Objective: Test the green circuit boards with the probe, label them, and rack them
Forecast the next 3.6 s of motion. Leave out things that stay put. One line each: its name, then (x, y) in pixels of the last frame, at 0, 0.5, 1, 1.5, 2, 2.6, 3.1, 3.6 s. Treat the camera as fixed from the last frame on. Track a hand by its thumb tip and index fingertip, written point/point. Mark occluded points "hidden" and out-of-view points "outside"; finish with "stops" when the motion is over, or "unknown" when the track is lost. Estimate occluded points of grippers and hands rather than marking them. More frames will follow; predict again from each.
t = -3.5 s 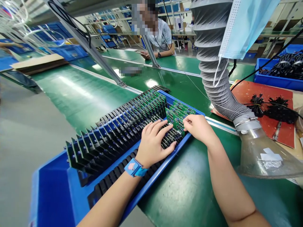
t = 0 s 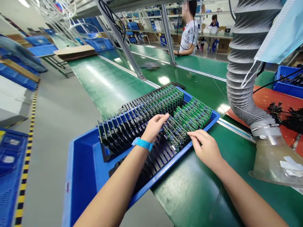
green circuit board: (178, 127) (176, 129) (172, 116) (168, 140) (166, 140) hidden hidden hidden
green circuit board: hidden hidden hidden hidden (181, 124) (163, 126) (164, 146) (164, 143)
left hand: (169, 113)/(169, 118) (169, 115)/(169, 118) (145, 108)/(156, 110) (164, 124)/(164, 126) (169, 112)/(173, 113) (130, 111)/(152, 109) (161, 125)/(161, 122) (178, 108)/(176, 113)
right hand: (193, 137)/(186, 135) (186, 136)/(182, 136) (194, 137)/(189, 132) (182, 143)/(181, 146) (194, 132)/(189, 132) (191, 143)/(190, 144) (174, 154)/(170, 155) (197, 131)/(192, 126)

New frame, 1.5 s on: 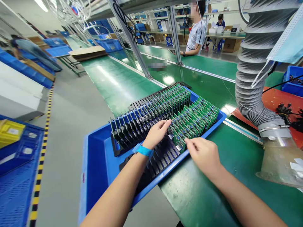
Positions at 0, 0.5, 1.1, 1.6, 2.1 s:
green circuit board: hidden (188, 122) (175, 122) (172, 142) (172, 139)
left hand: (171, 121)/(171, 124) (176, 109)/(180, 111) (141, 107)/(161, 106) (169, 122)/(169, 119) (185, 106)/(183, 111)
right hand: (189, 140)/(188, 143) (201, 130)/(196, 129) (201, 139)/(200, 140) (182, 150)/(177, 151) (204, 129)/(199, 125)

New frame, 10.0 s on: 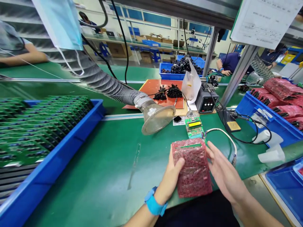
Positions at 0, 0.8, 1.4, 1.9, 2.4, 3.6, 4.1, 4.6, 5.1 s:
pink bubble wrap: (192, 168) (187, 172) (189, 172) (193, 174) (194, 178) (225, 163) (220, 168) (199, 170) (198, 173)
green circuit board with digit displays: hidden hidden hidden hidden hidden (187, 173) (191, 169) (156, 161) (159, 158)
left hand: (181, 154)/(180, 144) (172, 143)/(179, 146) (178, 142)/(181, 147) (183, 143)/(183, 146) (188, 142)/(183, 150) (186, 177)/(182, 152) (187, 168)/(183, 157) (156, 164)/(150, 153) (165, 172)/(160, 156)
right hand: (215, 151)/(206, 141) (181, 152)/(175, 146) (188, 149)/(184, 153) (186, 156)/(187, 161) (183, 167)/(193, 172) (238, 137)/(236, 148) (221, 146)/(220, 144) (214, 157)/(222, 162) (208, 175)/(204, 171)

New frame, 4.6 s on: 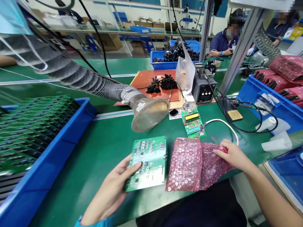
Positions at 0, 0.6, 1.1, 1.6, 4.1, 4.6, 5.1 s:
pink bubble wrap: (199, 164) (197, 168) (197, 163) (167, 156) hidden hidden hidden
green circuit board with digit displays: hidden hidden (192, 181) (195, 159) (144, 159) (140, 163) (157, 169)
left hand: (150, 164)/(145, 152) (161, 171)/(155, 154) (176, 171)/(180, 171) unknown
right hand: (214, 150)/(222, 155) (208, 170)/(203, 166) (198, 169)/(192, 157) (204, 165)/(201, 149) unknown

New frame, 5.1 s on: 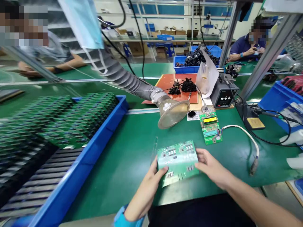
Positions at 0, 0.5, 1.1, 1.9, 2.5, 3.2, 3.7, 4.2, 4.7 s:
green circuit board with digit displays: (178, 163) (217, 164) (217, 165) (216, 166) (216, 166) (211, 154) (211, 154) (220, 170) (220, 169)
test probe with white cable: (254, 166) (254, 166) (232, 139) (228, 141) stops
left hand: (170, 162)/(166, 151) (211, 148)/(212, 139) (209, 166)/(207, 142) stops

